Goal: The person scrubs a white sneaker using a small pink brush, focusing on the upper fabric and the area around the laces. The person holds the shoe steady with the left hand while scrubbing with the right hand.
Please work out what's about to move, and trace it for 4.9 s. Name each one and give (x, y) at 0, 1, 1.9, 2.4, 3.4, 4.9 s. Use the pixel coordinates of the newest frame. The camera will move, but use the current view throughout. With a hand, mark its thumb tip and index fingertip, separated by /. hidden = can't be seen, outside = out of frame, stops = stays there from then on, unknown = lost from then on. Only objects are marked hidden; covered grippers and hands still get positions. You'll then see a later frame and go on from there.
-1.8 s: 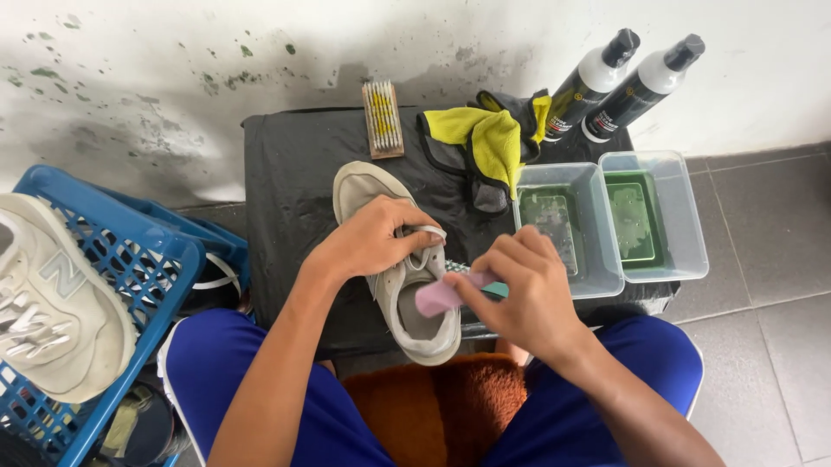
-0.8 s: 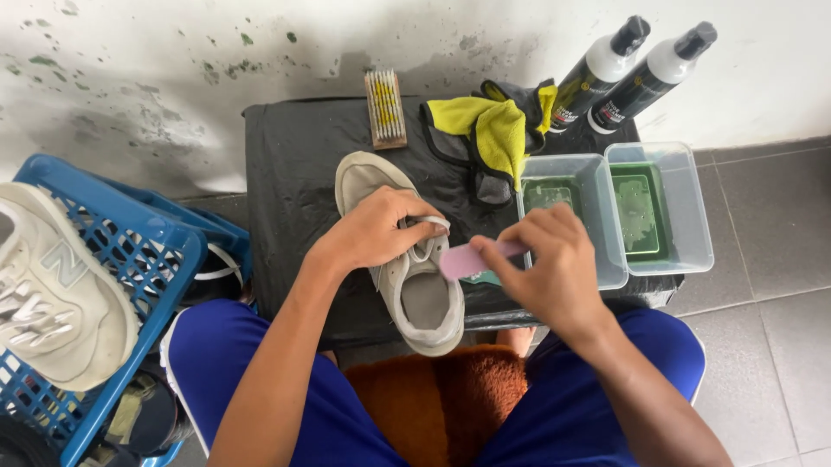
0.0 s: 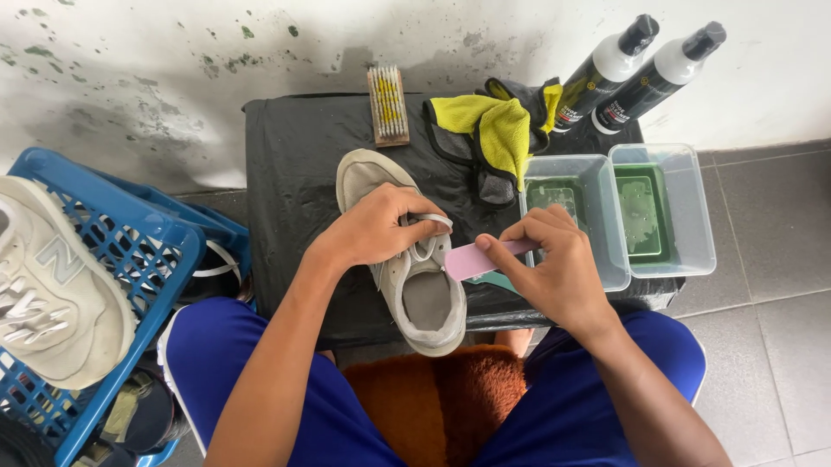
off-white lace-up sneaker: (400, 253) (400, 254) (401, 253) (403, 255) (403, 252) (385, 232)
small pink brush: (488, 256) (484, 256) (469, 284) (488, 267) (476, 282) (584, 206)
left hand: (443, 232)/(446, 224) (442, 245)/(439, 236) (445, 244)/(440, 233) (447, 244)/(440, 233) (447, 240)/(439, 230) (439, 244)/(382, 157)
right hand: (482, 245)/(503, 250) (481, 243)/(505, 247) (467, 273)/(493, 276) (483, 254)/(512, 262) (474, 270)/(501, 274) (585, 199)/(602, 210)

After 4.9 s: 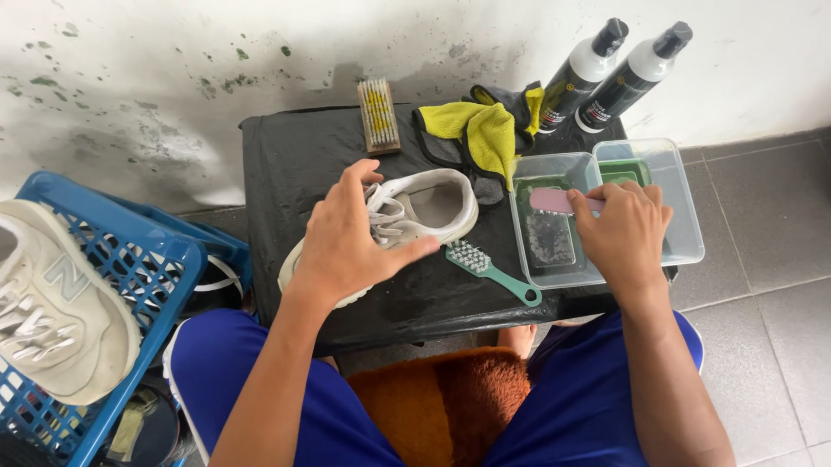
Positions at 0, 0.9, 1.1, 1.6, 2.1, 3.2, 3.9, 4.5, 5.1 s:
off-white lace-up sneaker: (379, 233) (382, 278) (384, 282) (391, 287) (401, 294) (444, 294) (442, 297) (432, 298) (432, 298)
small pink brush: (571, 202) (580, 189) (557, 200) (503, 202) (496, 197) (453, 203) (466, 189) (446, 208) (445, 209)
left hand: (431, 243)/(373, 162) (424, 232)/(368, 172) (405, 207)/(392, 163) (426, 187)/(416, 177) (431, 195)/(419, 188) (428, 207)/(425, 192) (427, 209)/(422, 194) (416, 209)/(411, 198) (417, 210)/(412, 198)
right hand: (571, 195)/(588, 205) (584, 179)/(600, 189) (558, 190)/(575, 194) (504, 192)/(520, 197) (499, 188)/(514, 192) (466, 192)/(481, 195) (470, 182)/(487, 190) (459, 190)/(476, 202) (450, 199)/(470, 202)

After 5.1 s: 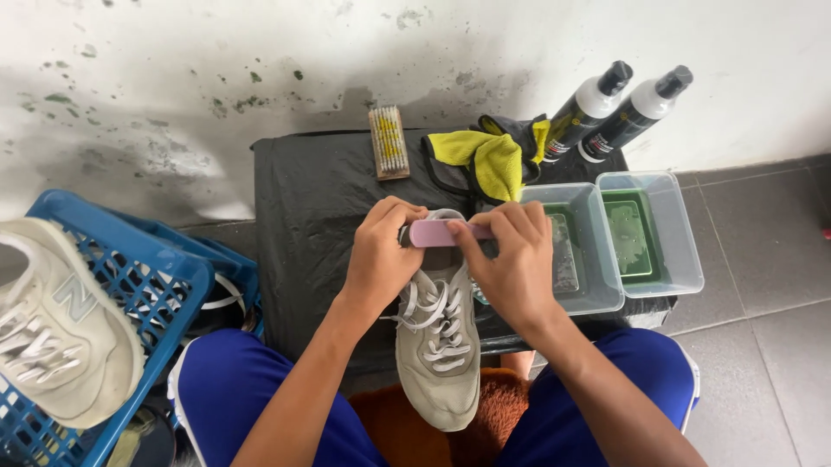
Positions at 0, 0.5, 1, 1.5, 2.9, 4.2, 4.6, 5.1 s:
small pink brush: (453, 232) (451, 233) (464, 228) (476, 218) (481, 205) (443, 229) (479, 198) (452, 225)
right hand: (458, 222)/(478, 225) (461, 220)/(481, 225) (466, 218)/(487, 225) (474, 214)/(496, 219) (482, 199)/(500, 207) (443, 221)/(466, 224) (472, 202)/(490, 213) (451, 221)/(473, 224)

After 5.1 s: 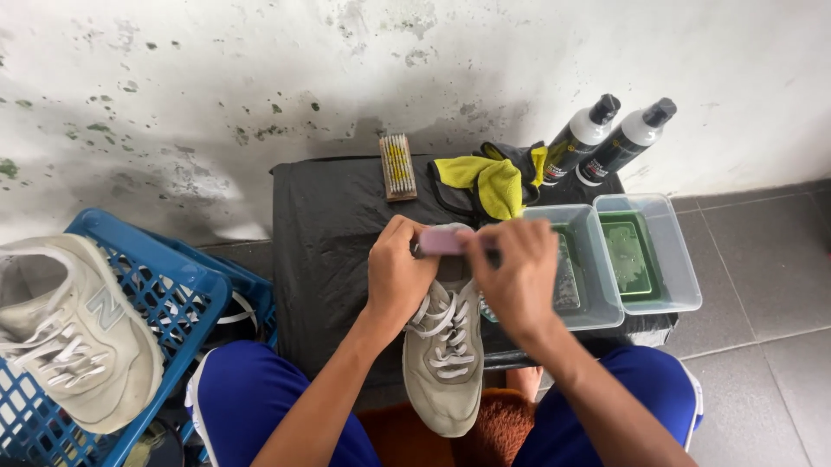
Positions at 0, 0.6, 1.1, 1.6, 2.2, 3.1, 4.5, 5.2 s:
small pink brush: (461, 243) (472, 232) (471, 246) (483, 237) (473, 244) (491, 227) (577, 250) (526, 243)
left hand: (436, 242)/(428, 236) (438, 243)/(425, 237) (437, 245)/(427, 238) (436, 244)/(423, 237) (433, 240)/(420, 237) (434, 241)/(419, 235) (446, 231)/(442, 221) (449, 226)/(444, 219)
right hand: (460, 239)/(481, 242) (466, 236)/(486, 241) (478, 235)/(496, 241) (488, 223)/(507, 238) (482, 229)/(501, 240) (487, 227)/(507, 237) (574, 241)/(591, 253) (530, 238)/(543, 243)

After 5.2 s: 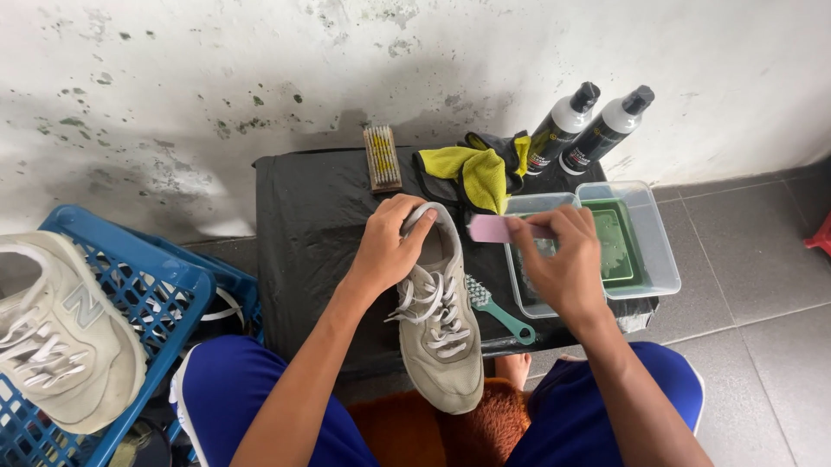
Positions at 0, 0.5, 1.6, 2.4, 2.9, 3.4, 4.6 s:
small pink brush: (510, 230) (474, 222) (484, 215) (474, 207) (472, 207) (476, 205) (467, 216)
right hand: (514, 224)/(527, 229) (476, 215)/(494, 217) (484, 209)/(502, 213) (469, 208)/(486, 215) (467, 210)/(483, 221) (470, 207)/(487, 217) (465, 215)/(482, 221)

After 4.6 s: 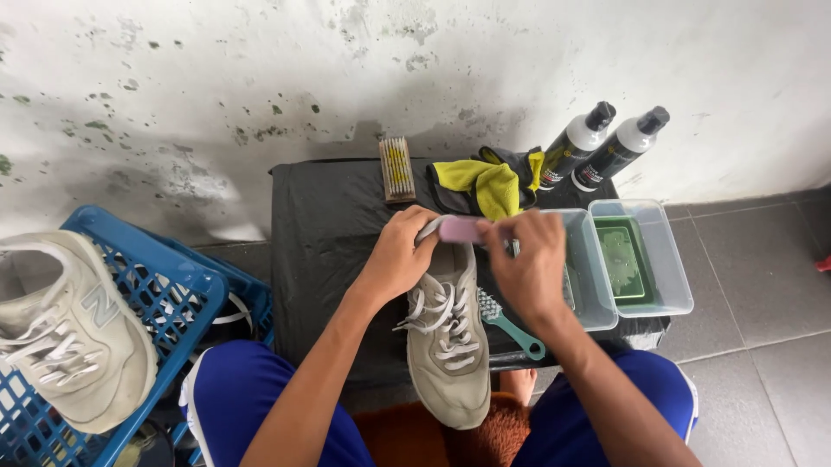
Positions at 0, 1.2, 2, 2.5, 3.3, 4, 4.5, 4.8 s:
small pink brush: (480, 230) (477, 242) (478, 238) (487, 231) (491, 230) (480, 251) (485, 237) (478, 241)

